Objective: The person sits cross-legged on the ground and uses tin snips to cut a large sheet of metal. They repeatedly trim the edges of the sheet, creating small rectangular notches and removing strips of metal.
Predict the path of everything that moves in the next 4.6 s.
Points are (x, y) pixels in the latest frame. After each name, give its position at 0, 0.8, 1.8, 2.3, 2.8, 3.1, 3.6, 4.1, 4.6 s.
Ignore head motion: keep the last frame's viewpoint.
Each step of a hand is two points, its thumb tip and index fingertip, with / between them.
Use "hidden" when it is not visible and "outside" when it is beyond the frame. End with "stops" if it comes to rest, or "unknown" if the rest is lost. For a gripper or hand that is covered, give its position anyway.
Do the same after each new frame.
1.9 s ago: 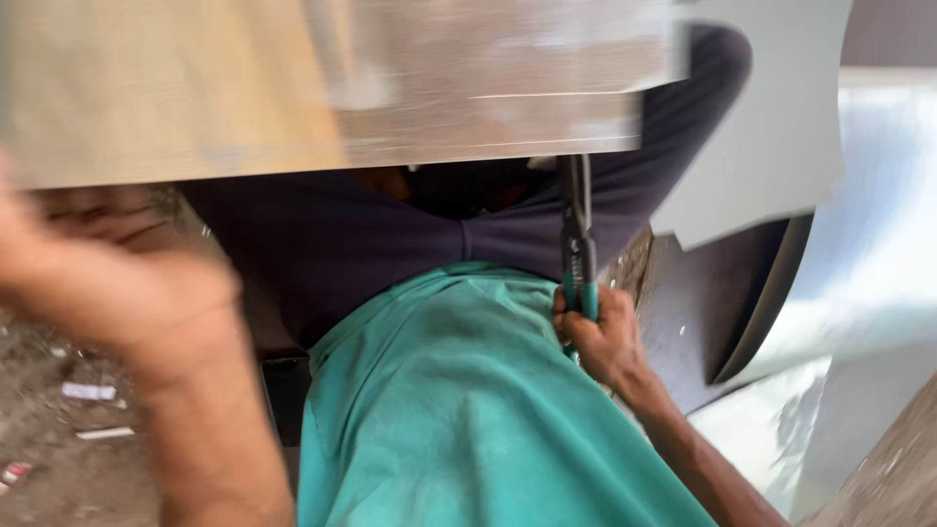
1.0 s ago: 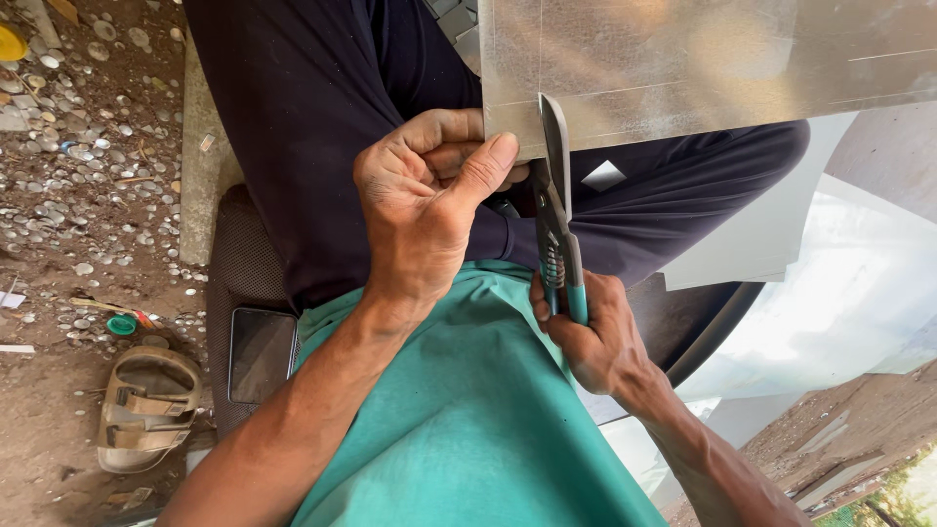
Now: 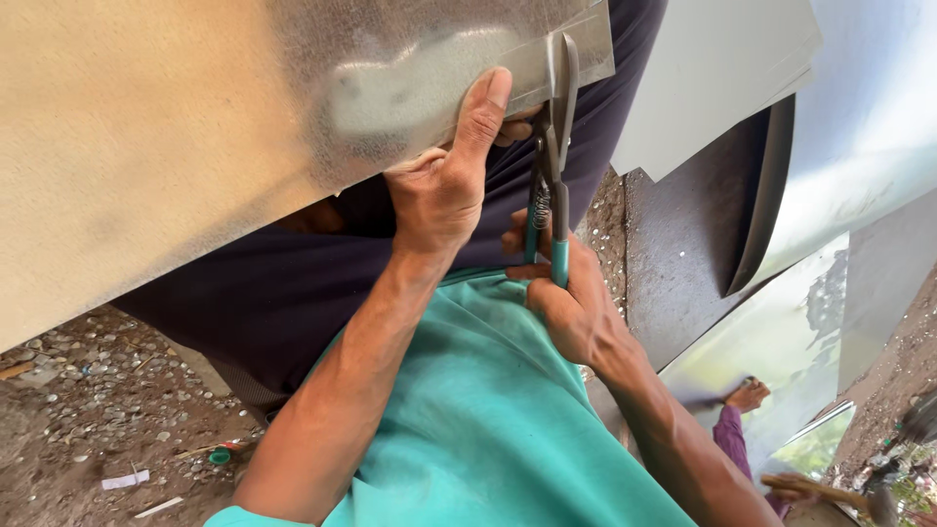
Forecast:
tin snips with teal handles: (552, 168) (546, 208) (518, 211) (498, 195) (456, 197) (361, 222) (298, 202) (316, 186) (513, 161)
galvanized metal sheet: (249, 117) (147, 101) outside outside hidden hidden hidden hidden hidden
galvanized metal sheet: hidden hidden hidden hidden hidden outside outside outside (54, 47)
left hand: (496, 104)/(491, 83) (485, 109)/(467, 118) outside unknown
right hand: (540, 292)/(515, 224) (561, 269)/(557, 263) (527, 286)/(520, 283) (520, 268)/(515, 260) (493, 284)/(474, 285) (447, 327)/(381, 291) (387, 312)/(331, 272) (381, 286)/(387, 288) (518, 281)/(481, 226)

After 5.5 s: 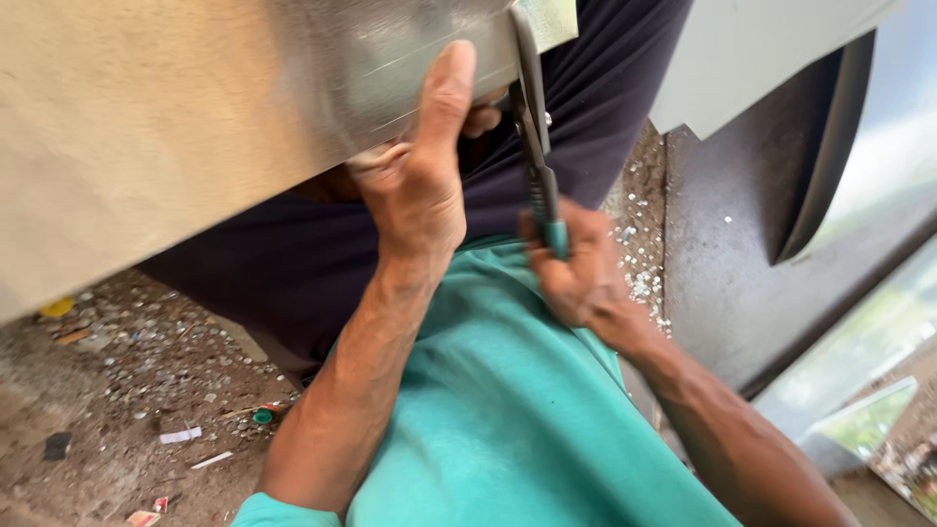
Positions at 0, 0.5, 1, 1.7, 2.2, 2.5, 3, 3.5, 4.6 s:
tin snips with teal handles: (537, 146) (567, 161) (442, 213) (431, 195) (572, 182) (566, 158) (577, 153) (584, 176) (371, 214)
galvanized metal sheet: (234, 102) (100, 152) (224, 110) (187, 112) (172, 59) (238, 64) (250, 53) (51, 120) (114, 122)
left hand: (446, 66)/(444, 60) (370, 148)/(371, 95) (250, 203)/(252, 185) (234, 173)/(258, 172) (400, 86)/(416, 122) (523, 72)/(524, 53) (525, 66)/(528, 46) (360, 123)/(378, 85) (206, 195)/(208, 185)
right hand: (550, 240)/(539, 229) (588, 249)/(585, 249) (499, 321)/(448, 272) (469, 293)/(462, 290) (562, 300)/(530, 239) (543, 282)/(523, 215) (561, 240)/(555, 244) (580, 270)/(571, 268) (430, 333)/(382, 280)

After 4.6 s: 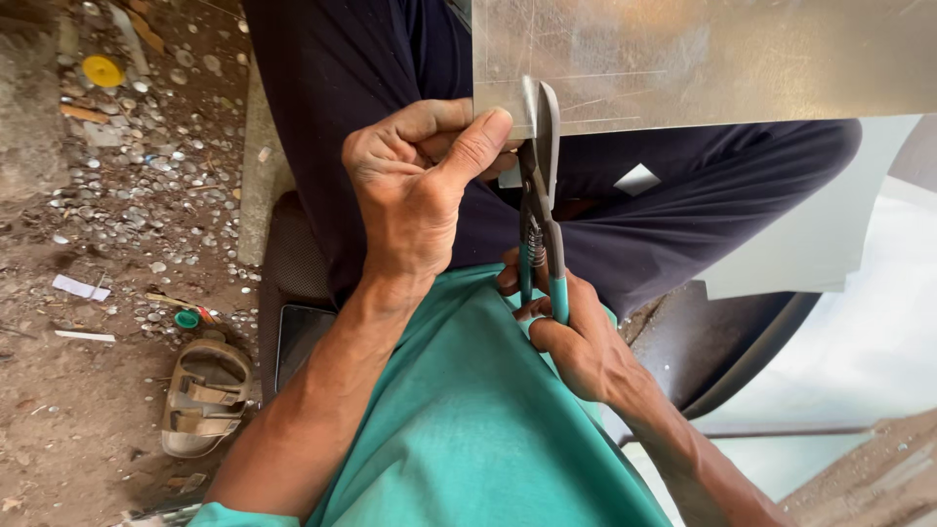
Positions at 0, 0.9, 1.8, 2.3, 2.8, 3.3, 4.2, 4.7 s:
tin snips with teal handles: (542, 209) (659, 261) (664, 246) (689, 259) (613, 254) (597, 234) (683, 275) (675, 240)
galvanized metal sheet: (695, 62) (520, 7) (578, 50) (524, 23) (795, 92) (753, 94) (555, 30) (551, 46)
left hand: (494, 122)/(494, 114) (636, 115)/(606, 155) (752, 157)/(736, 142) (657, 175)/(649, 167) (565, 146)/(570, 136) (569, 160)/(570, 152) (715, 163)/(716, 157) (731, 168)/(733, 152)
right hand: (544, 334)/(507, 268) (624, 356)/(606, 298) (639, 296)/(633, 303) (642, 336)/(637, 331) (613, 355)/(579, 305) (596, 341)/(563, 293) (624, 354)/(616, 291) (629, 326)/(620, 283)

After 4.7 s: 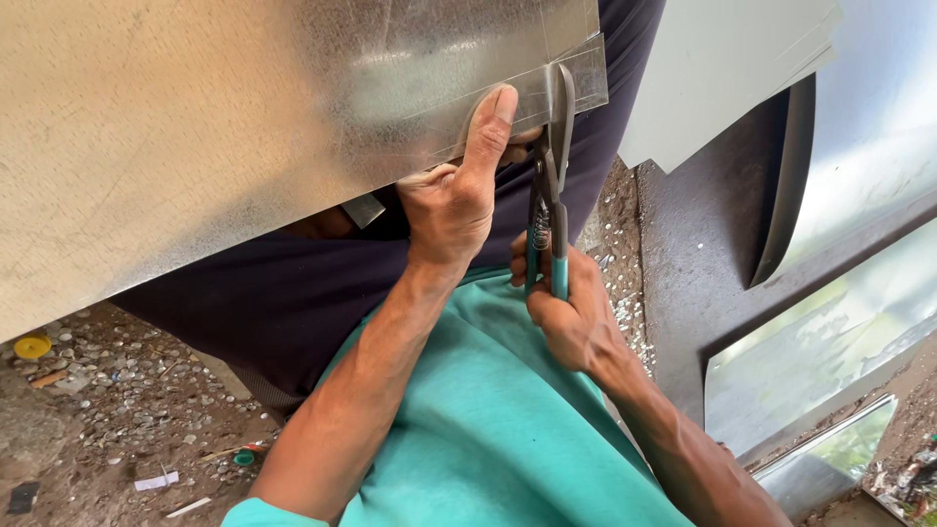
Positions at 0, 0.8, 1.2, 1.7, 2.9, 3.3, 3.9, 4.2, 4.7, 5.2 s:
tin snips with teal handles: (552, 187) (514, 231) (542, 239) (546, 205) (361, 230) (309, 220) (343, 202) (448, 206) (512, 198) (487, 167)
galvanized metal sheet: (256, 120) (141, 47) outside hidden hidden hidden hidden hidden hidden hidden
galvanized metal sheet: hidden hidden hidden hidden outside outside outside outside (75, 101) (81, 121)
left hand: (508, 113)/(504, 92) (404, 189)/(386, 146) (562, 189)/(550, 143) unknown
right hand: (547, 299)/(523, 258) (535, 297)/(529, 289) (534, 294)/(528, 287) (541, 292)/(534, 283) (425, 343)/(368, 293) (381, 335)/(324, 273) (403, 287)/(397, 289) (496, 285)/(449, 254) (521, 313)/(481, 246) (513, 284)/(479, 232)

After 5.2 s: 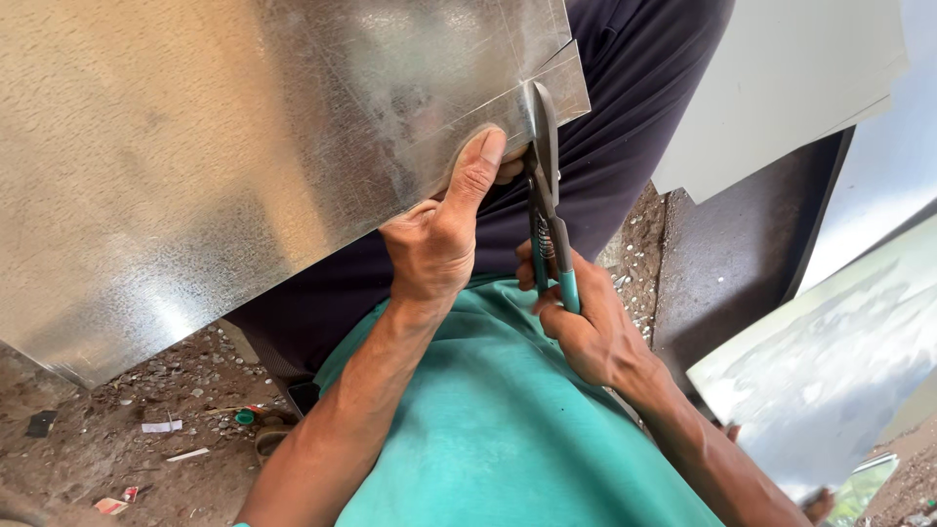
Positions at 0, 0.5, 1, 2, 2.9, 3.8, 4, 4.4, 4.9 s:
tin snips with teal handles: (546, 205) (583, 188) (599, 182) (410, 239) (549, 239) (557, 180) (562, 171) (633, 209) (548, 201)
galvanized metal sheet: (249, 154) (203, 148) (129, 153) (236, 92) (199, 94) (289, 115) (279, 111) (212, 101) (130, 119)
left hand: (494, 153)/(488, 132) (474, 105)/(480, 83) (505, 199)/(504, 163) (271, 213)/(275, 207) (307, 109)/(328, 114) (510, 129)/(501, 106) (513, 117)/(506, 95) (574, 82)/(549, 54) outside
right hand: (558, 318)/(529, 263) (612, 274)/(612, 261) (605, 280)/(594, 276) (449, 355)/(401, 288) (567, 341)/(518, 281) (556, 291)/(530, 251) (560, 265)/(540, 249) (604, 285)/(592, 276) (549, 293)/(537, 290)

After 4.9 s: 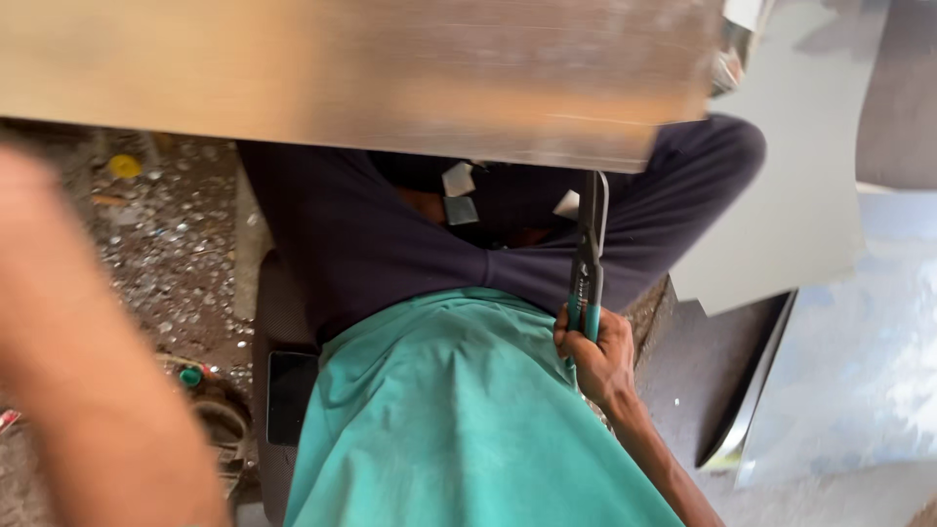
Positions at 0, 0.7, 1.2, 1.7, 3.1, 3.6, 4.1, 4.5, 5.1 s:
tin snips with teal handles: (589, 261) (475, 238) (499, 234) (622, 287) (608, 243) (525, 267) (497, 243) (499, 242) (611, 245)
galvanized metal sheet: (366, 70) (516, 70) (551, 72) (431, 107) (434, 76) (556, 92) (543, 84) (544, 82) (464, 99)
left hand: outside/(3, 63) (392, 160)/(397, 156) (386, 42)/(391, 103) (577, 169)/(581, 163) (483, 123)/(503, 90) (392, 178)/(399, 179) (421, 188)/(424, 184) (400, 22)/(406, 95) (623, 169)/(619, 154)
right hand: (570, 340)/(559, 336) (500, 355)/(453, 299) (514, 329)/(508, 326) (599, 378)/(577, 319) (607, 327)/(597, 330) (550, 377)/(508, 326) (520, 346)/(493, 317) (525, 336)/(509, 324) (586, 335)/(572, 280)

